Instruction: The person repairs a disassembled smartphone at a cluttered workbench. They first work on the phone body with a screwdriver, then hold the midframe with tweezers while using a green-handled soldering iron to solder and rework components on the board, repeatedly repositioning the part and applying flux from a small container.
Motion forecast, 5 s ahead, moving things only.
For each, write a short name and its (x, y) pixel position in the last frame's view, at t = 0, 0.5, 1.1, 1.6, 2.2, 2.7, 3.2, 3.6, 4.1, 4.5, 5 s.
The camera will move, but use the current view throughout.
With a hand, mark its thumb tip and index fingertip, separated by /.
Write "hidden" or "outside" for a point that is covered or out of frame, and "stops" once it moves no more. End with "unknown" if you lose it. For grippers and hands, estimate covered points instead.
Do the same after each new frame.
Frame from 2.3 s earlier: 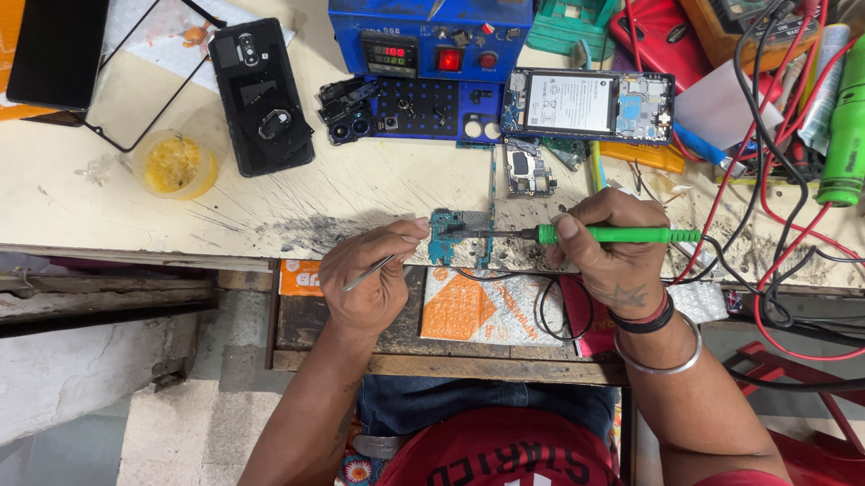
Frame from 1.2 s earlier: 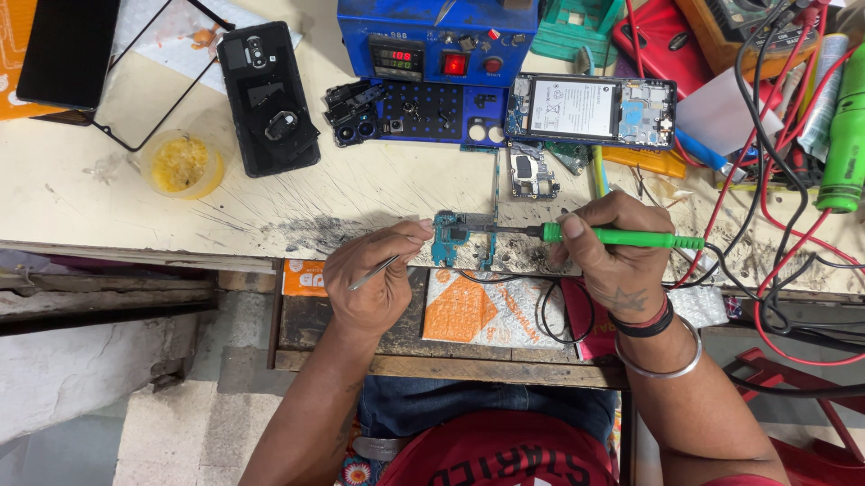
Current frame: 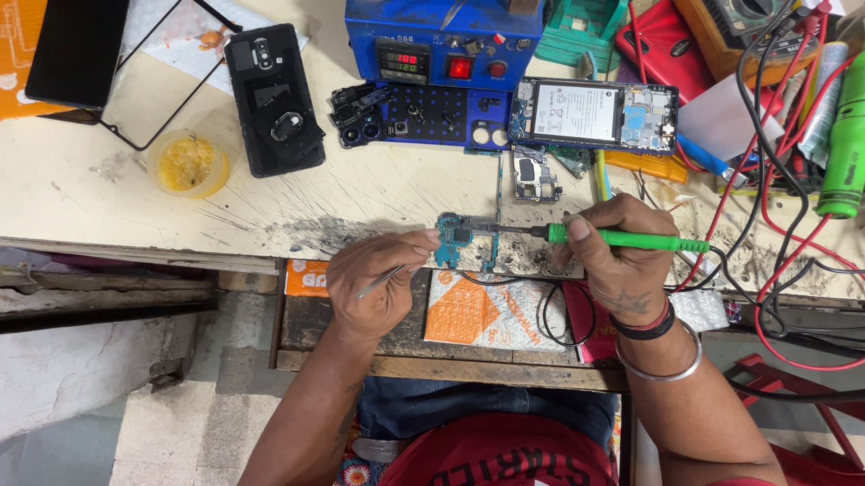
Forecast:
right hand: (573, 218)/(581, 235) (569, 218)/(578, 234) (566, 218)/(575, 231) (563, 219)/(569, 229) stops

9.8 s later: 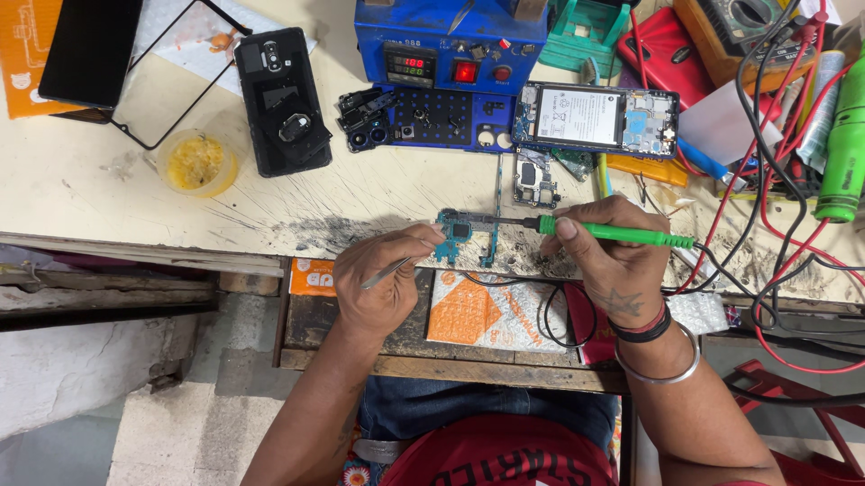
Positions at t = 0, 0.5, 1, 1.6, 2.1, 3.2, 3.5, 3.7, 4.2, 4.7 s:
green-handled soldering iron: (582, 229) (581, 228) (581, 227) (586, 228) (584, 228) (580, 228) (584, 234) (589, 236) (598, 242) (601, 242)
teal phone circuit board: (462, 232) (461, 231) (461, 229) (463, 229) (462, 228) (463, 232) (464, 234) (470, 235) (484, 239) (484, 239)
left hand: (431, 241)/(424, 241) (428, 240)/(423, 241) (428, 239)/(423, 240) (431, 239)/(422, 241) (429, 239)/(422, 240) (427, 240)/(425, 242) (428, 244)/(428, 246) (430, 245)/(430, 247) (437, 248)/(436, 251) (438, 254)/(437, 256)
right hand: (563, 222)/(566, 222) (561, 220)/(563, 221) (560, 219)/(563, 218) (567, 220)/(568, 222) (565, 221)/(567, 223) (563, 222)/(560, 223) (567, 224)/(564, 229) (572, 226)/(570, 236) (582, 229)/(583, 244) (583, 229)/(583, 242)

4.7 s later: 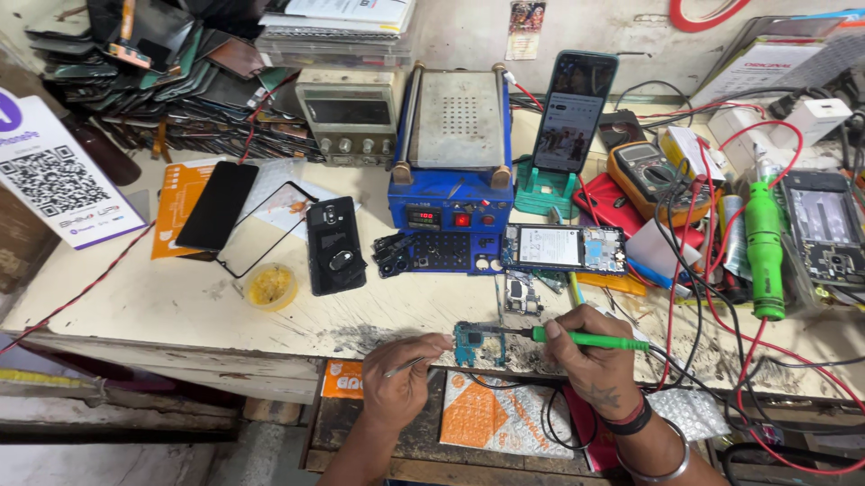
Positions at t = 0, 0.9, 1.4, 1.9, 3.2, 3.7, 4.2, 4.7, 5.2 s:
green-handled soldering iron: (566, 336) (568, 338) (586, 344) (589, 339) (588, 339) (586, 341) (584, 342) (601, 341) (586, 347)
metal tweezers: (404, 366) (403, 364) (421, 368) (426, 368) (427, 363) (424, 363) stops
left hand: (437, 346)/(435, 348) (440, 343)/(437, 342) (450, 342)/(450, 345) (465, 345)/(457, 347) (465, 341)/(460, 339) (463, 340)/(457, 339) stops
right hand: (550, 325)/(554, 338) (553, 326)/(563, 341) (569, 328)/(577, 342) (573, 322)/(584, 337) (573, 322)/(584, 337) (569, 323)/(581, 339) (570, 326)/(581, 340) (587, 322)/(598, 337) (569, 331)/(581, 342)

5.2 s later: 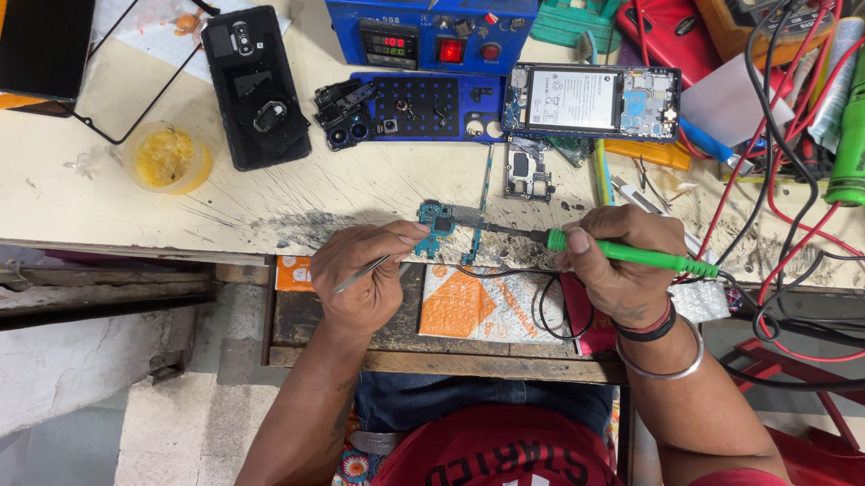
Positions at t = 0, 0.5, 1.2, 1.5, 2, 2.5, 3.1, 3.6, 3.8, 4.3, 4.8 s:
green-handled soldering iron: (593, 247) (586, 253) (595, 252) (619, 241) (645, 244) (665, 239) (681, 236) (679, 234) (677, 233) (665, 230) (655, 230)
metal tweezers: (362, 273) (353, 277) (361, 274) (343, 283) (401, 297) (455, 309) (341, 221) (390, 240) (394, 268) (433, 294) (467, 290)
teal phone circuit board: (445, 225) (442, 224) (442, 226) (447, 229) (466, 241) (461, 233) (429, 236) (420, 221) (415, 231) (439, 238) (451, 237)
left hand: (415, 239)/(405, 239) (410, 244)/(403, 243) (411, 240)/(404, 244) (394, 262)/(393, 260) (473, 281)/(487, 253) (443, 248)/(461, 238) (392, 206)/(395, 193) (408, 242)/(391, 201) (421, 272)/(397, 225) (458, 266)/(436, 236) (479, 259)/(459, 246)
right hand: (573, 227)/(586, 240) (567, 235)/(580, 246) (574, 229)/(588, 241) (608, 221)/(614, 233) (635, 222)/(635, 237) (665, 214)/(655, 232) (686, 211)/(676, 226) (687, 209)/(677, 221) (680, 210)/(673, 222) (667, 207)/(660, 225) (654, 208)/(653, 219)

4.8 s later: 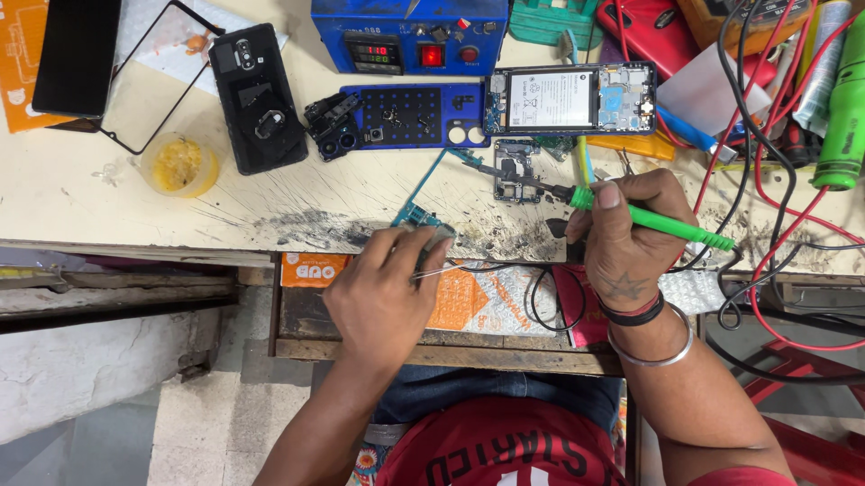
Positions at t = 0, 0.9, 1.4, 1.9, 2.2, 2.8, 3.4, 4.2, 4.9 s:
metal tweezers: (435, 271) (407, 240) (418, 160) (418, 155) (419, 151) outside (31, 178) (215, 219) (343, 131)
small yellow flux container: (181, 166) (181, 166) (181, 166) (181, 166) (181, 166) (181, 166) (181, 166) (287, 210) (376, 163)
left hand: (446, 242)/(427, 229) (398, 233)/(415, 190) (399, 147)/(401, 119) (382, 143)/(402, 113) (395, 133)/(407, 109) (424, 29)/(418, 49) (93, 159)/(95, 146) (256, 211)/(252, 204) (372, 136)/(364, 133)

